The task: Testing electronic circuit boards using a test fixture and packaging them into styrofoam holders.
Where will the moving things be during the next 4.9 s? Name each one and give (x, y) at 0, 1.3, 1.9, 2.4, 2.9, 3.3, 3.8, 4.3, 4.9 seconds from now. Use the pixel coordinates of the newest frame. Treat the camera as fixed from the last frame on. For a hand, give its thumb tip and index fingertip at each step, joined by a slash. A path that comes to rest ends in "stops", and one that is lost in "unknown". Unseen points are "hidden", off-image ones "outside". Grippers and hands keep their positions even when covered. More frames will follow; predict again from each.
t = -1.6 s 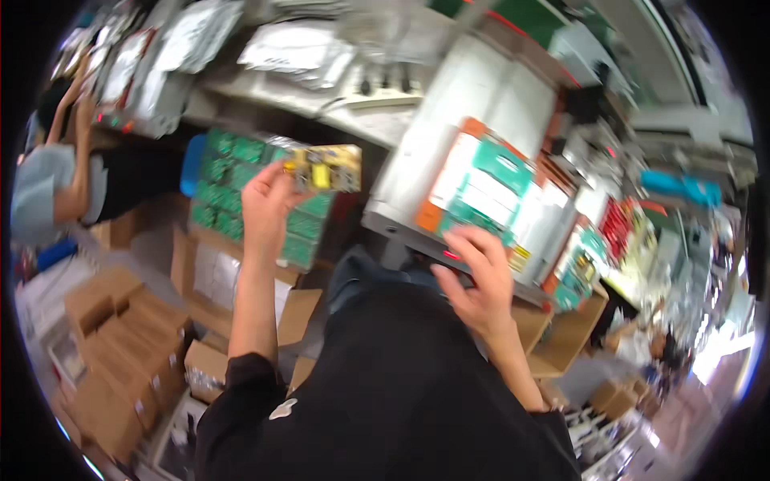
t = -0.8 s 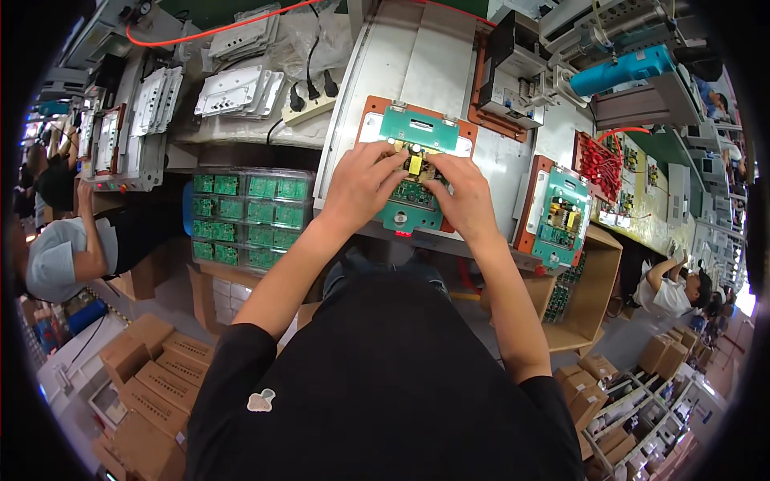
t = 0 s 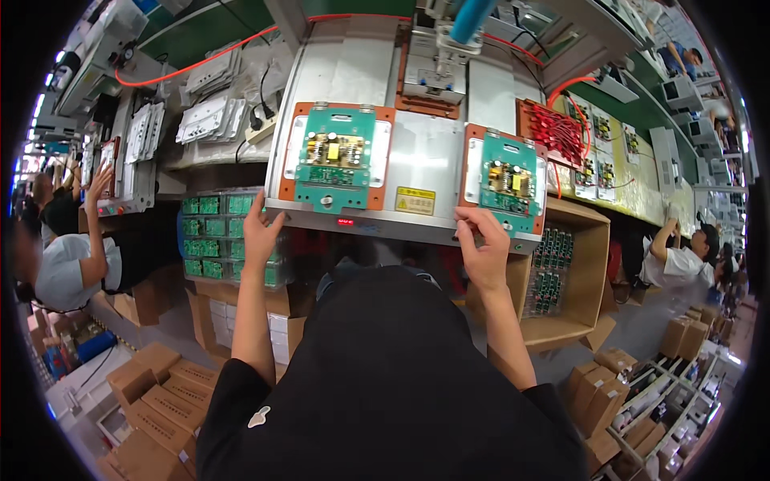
white housing with circuit boards: (507, 180) (507, 180) (507, 180) (507, 180) (507, 180) (486, 186) (435, 231) (427, 218) (453, 181)
green hinged fixture lid: (507, 184) (507, 184) (507, 184) (487, 186) (511, 93) stops
red connector wire: hidden hidden hidden hidden hidden hidden (525, 137) (534, 146) (513, 171)
left hand: (282, 217)/(264, 189) (222, 228)/(216, 212) (442, 227)/(445, 207) (446, 245)/(454, 229) (492, 60)/(506, 46) (421, 246)/(425, 231) (397, 258)/(387, 219) (388, 241)/(378, 207) (412, 204)/(399, 169)
right hand: (464, 223)/(461, 211) (541, 151)/(542, 144) (494, 227)/(494, 222) (502, 233)/(502, 228) (504, 140)/(500, 130) (462, 148)/(459, 144) (518, 143)/(518, 137) (534, 151)/(534, 146) (510, 175)/(503, 166)

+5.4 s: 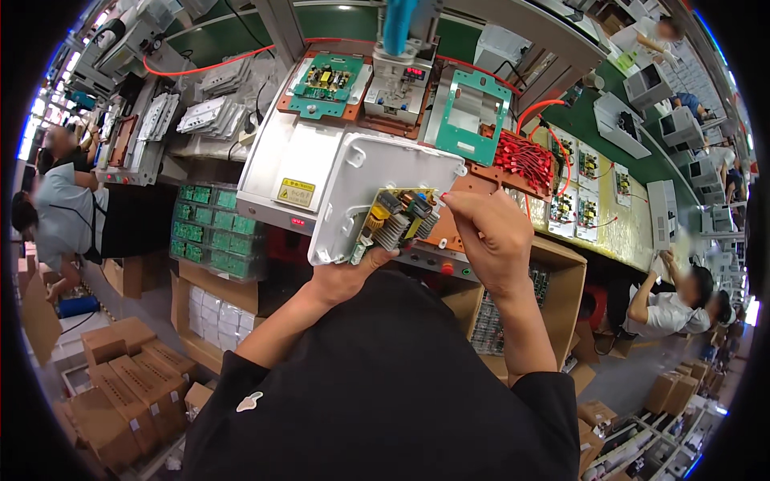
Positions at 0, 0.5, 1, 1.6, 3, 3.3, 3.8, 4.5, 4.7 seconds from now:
white housing with circuit boards: (385, 202) (388, 228) (398, 238) (401, 203) hidden hidden hidden hidden hidden
white plastic housing: hidden hidden hidden hidden (206, 114) (220, 115) (430, 220) (411, 190) (424, 195)
red connector wire: (450, 198) (442, 212) (446, 221) (469, 215) hidden hidden hidden hidden hidden
left hand: (391, 251)/(379, 214) (395, 271)/(387, 232) (401, 281)/(398, 233) (382, 222)/(377, 191) (211, 138)/(212, 122) (201, 135)/(202, 130) (401, 250)/(434, 236) (373, 208)/(390, 194) (393, 213)/(407, 200)
right hand: (457, 208)/(451, 198) (454, 225)/(447, 212) (458, 234)/(453, 219) (497, 243)/(505, 224) (578, 289)/(575, 286) (565, 344)/(567, 337) (521, 345)/(523, 338) (468, 329)/(474, 329) (481, 331)/(486, 333)

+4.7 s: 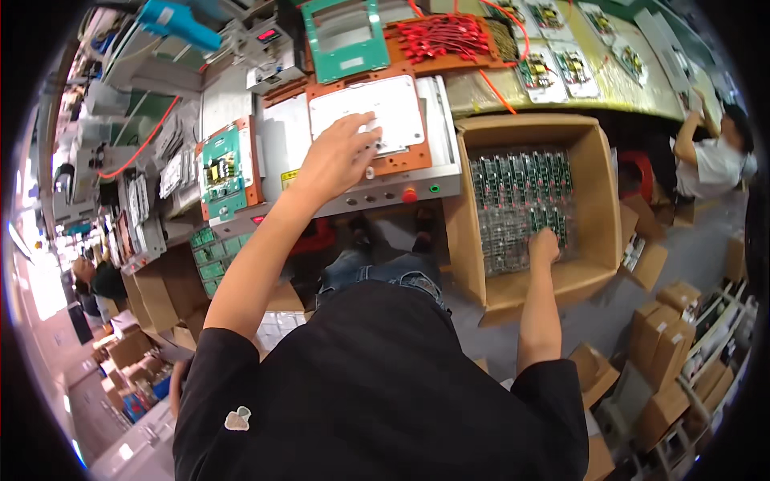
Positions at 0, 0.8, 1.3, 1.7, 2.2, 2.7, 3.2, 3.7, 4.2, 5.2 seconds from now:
yellow power circuit board: hidden hidden hidden hidden hidden hidden hidden (244, 265) (152, 221) (352, 105)
white plastic housing: (367, 117) (355, 103) stops
narrow green circuit board: (544, 228) (375, 122) (373, 130) (371, 132) (363, 127) stops
green hinged fixture lid: (345, 36) (345, 36) (345, 36) (345, 36) (382, 10) (372, 108) (349, 99) stops
left hand: (369, 149)/(376, 130) (382, 129)/(380, 120) (385, 142)/(384, 131) (393, 147)/(391, 134) (427, 167)/(417, 159) (421, 161)/(414, 152) (300, 195)/(296, 192) (286, 257)/(268, 263) (274, 232)/(287, 219) (383, 142)/(374, 126)
right hand: (537, 235)/(543, 235) (428, 109)/(426, 117) (427, 117)/(428, 116) (431, 116)/(429, 106) outside (463, 174)/(445, 163) (448, 173)/(428, 177) (389, 226)/(372, 235) (323, 232)/(296, 206) (435, 123)/(432, 93)

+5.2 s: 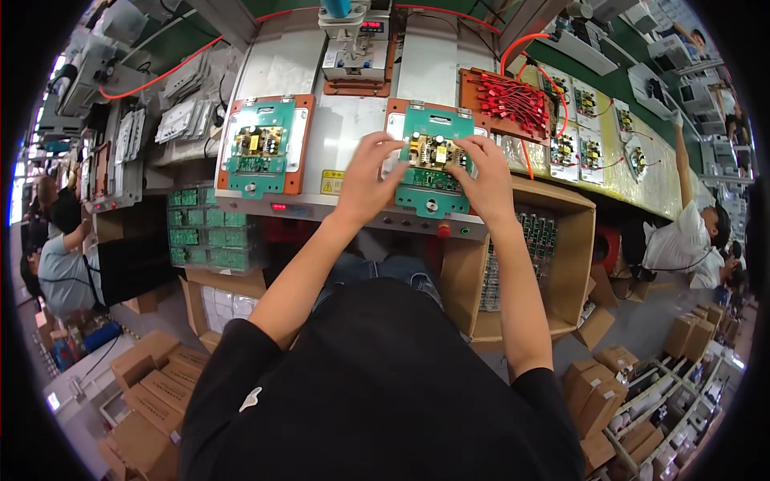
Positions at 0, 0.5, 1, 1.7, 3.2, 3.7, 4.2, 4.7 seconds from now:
yellow power circuit board: (259, 142) (259, 142) (259, 142) (259, 142) (356, 219) (369, 186) (386, 184) (392, 196)
yellow power circuit board: (436, 153) (443, 70) stops
white plastic housing: (261, 144) (261, 144) (261, 144) (328, 143) (356, 212) (367, 179) (365, 174) (369, 185)
green hinged fixture lid: (260, 148) (260, 148) (282, 135) (301, 43) (270, 63) stops
red connector wire: hidden hidden hidden hidden (510, 85) (557, 70) (441, 167) (452, 166)
left hand: (401, 171)/(398, 153) (413, 212)/(406, 196) (307, 165)/(297, 154) (324, 19)/(327, 6) (333, 244)/(316, 207) (346, 207)/(330, 172) (365, 214)/(341, 178) (372, 223)/(354, 198)
right hand: (454, 168)/(461, 140) (516, 200)/(519, 184) (477, 200)/(473, 189) (368, 113)/(360, 106) (514, 88)/(513, 83) (562, 71)/(565, 60) (447, 174)/(444, 160) (455, 174)/(453, 170)

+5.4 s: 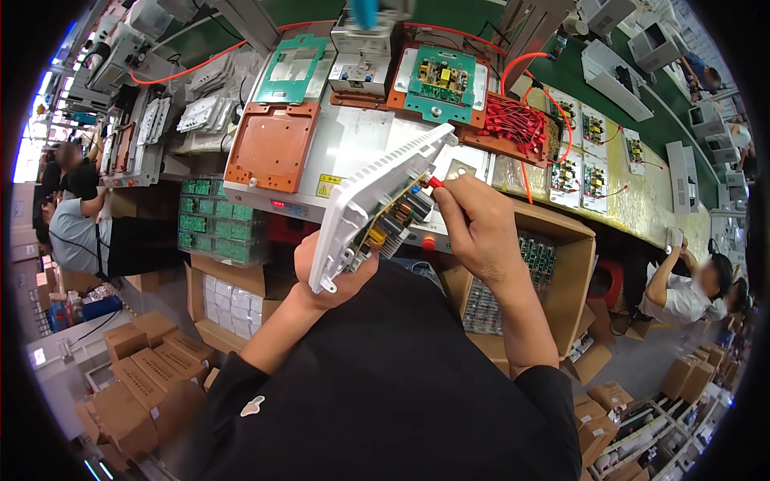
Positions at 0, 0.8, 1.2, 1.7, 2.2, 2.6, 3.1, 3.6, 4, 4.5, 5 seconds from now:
yellow power circuit board: (397, 218) (448, 229) (619, 252) hidden hidden hidden hidden hidden hidden hidden hidden
white plastic housing: (375, 207) (449, 223) (618, 257) hidden hidden hidden hidden hidden hidden hidden hidden
white plastic housing: (201, 113) (201, 113) (201, 113) (201, 113) (224, 109) (269, 160) (270, 145) (245, 140) (282, 140) (264, 129) (264, 129)
narrow green circuit board: hidden hidden hidden hidden hidden hidden hidden (510, 313) (582, 273) (265, 141) (264, 152)
red connector wire: (438, 184) (500, 247) hidden hidden hidden hidden hidden hidden hidden hidden hidden
left hand: (372, 246)/(359, 228) (432, 241)/(431, 216) (430, 282)/(447, 261) (252, 136)/(252, 126) (218, 126)/(222, 114) (304, 212)/(315, 193) (259, 159)/(271, 149) (218, 159)/(224, 144) (280, 154)/(284, 142) (317, 145)/(321, 130) (324, 165)/(331, 147)
right hand: (437, 194)/(442, 197) (482, 266)/(478, 244) (621, 267)/(619, 255) (594, 254)/(591, 250) (573, 342)/(572, 335) (522, 341)/(526, 334) (516, 327)/(518, 321) (504, 319)/(502, 323) (579, 288)/(579, 283) (360, 152)/(360, 143) (372, 176)/(365, 161)

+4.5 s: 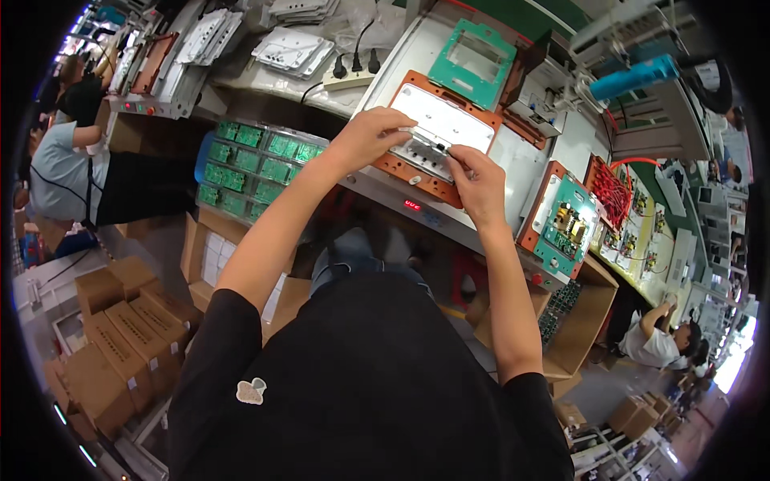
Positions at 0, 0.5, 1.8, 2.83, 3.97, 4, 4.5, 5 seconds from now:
yellow power circuit board: hidden hidden hidden (250, 177) (438, 138) (438, 138) (463, 131) (463, 131)
narrow green circuit board: (427, 142) (429, 157) stops
green hinged fixture lid: (473, 64) (473, 64) (439, 132) stops
green hinged fixture lid: (567, 228) (567, 228) (567, 228) (567, 228) (567, 228) (567, 228) (567, 228) (545, 227)
left hand: (406, 137)/(413, 121) (409, 160)/(424, 146) (389, 181)/(385, 171) (273, 190)/(261, 179) (422, 167)/(430, 148) (420, 167)/(428, 147) (313, 186)/(308, 144) (281, 164)/(278, 130)
right hand: (449, 160)/(450, 150) (453, 186)/(453, 171) (448, 198)/(440, 177) (487, 241)/(471, 236) (447, 180)/(458, 155) (447, 178)/(458, 153) (537, 263)/(544, 254) (491, 234)/(501, 246)

